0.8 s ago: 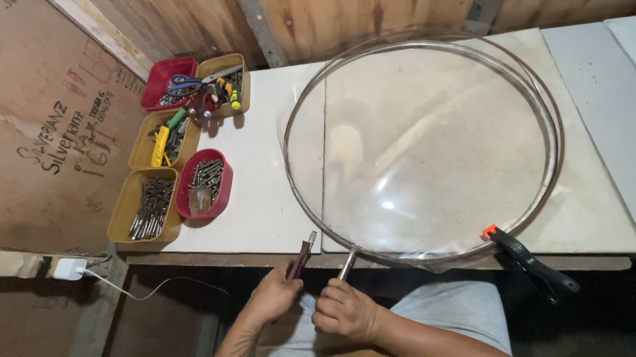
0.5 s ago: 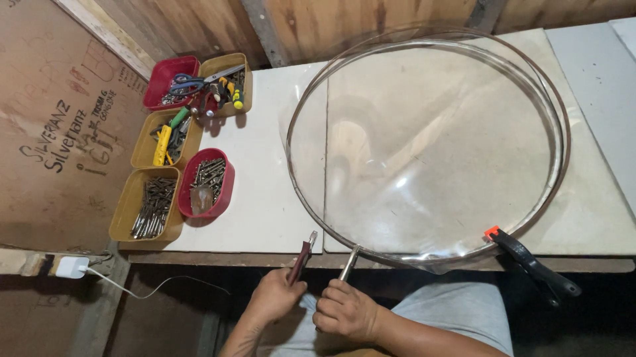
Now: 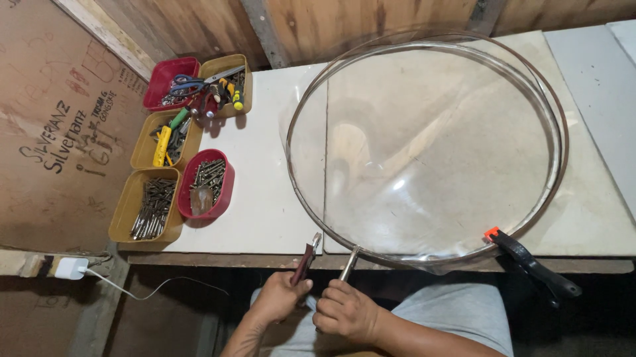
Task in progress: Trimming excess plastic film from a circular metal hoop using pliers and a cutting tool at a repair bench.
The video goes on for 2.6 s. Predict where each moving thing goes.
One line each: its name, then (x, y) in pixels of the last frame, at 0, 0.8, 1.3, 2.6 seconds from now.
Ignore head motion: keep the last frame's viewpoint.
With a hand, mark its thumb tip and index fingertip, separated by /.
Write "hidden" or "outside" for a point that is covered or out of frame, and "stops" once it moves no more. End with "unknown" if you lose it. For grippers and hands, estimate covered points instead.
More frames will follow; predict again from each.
metal hoop with clear plastic film: (427, 149) (420, 155) stops
black spring clamp with orange tips: (529, 264) (546, 265) (546, 267) (530, 270)
left hand: (309, 282)/(292, 293) (305, 299)/(325, 278) (302, 295)/(325, 278) (307, 300)/(323, 292)
right hand: (316, 311)/(319, 317) (319, 329)/(326, 330) (319, 332)/(324, 330) (316, 330)/(317, 326)

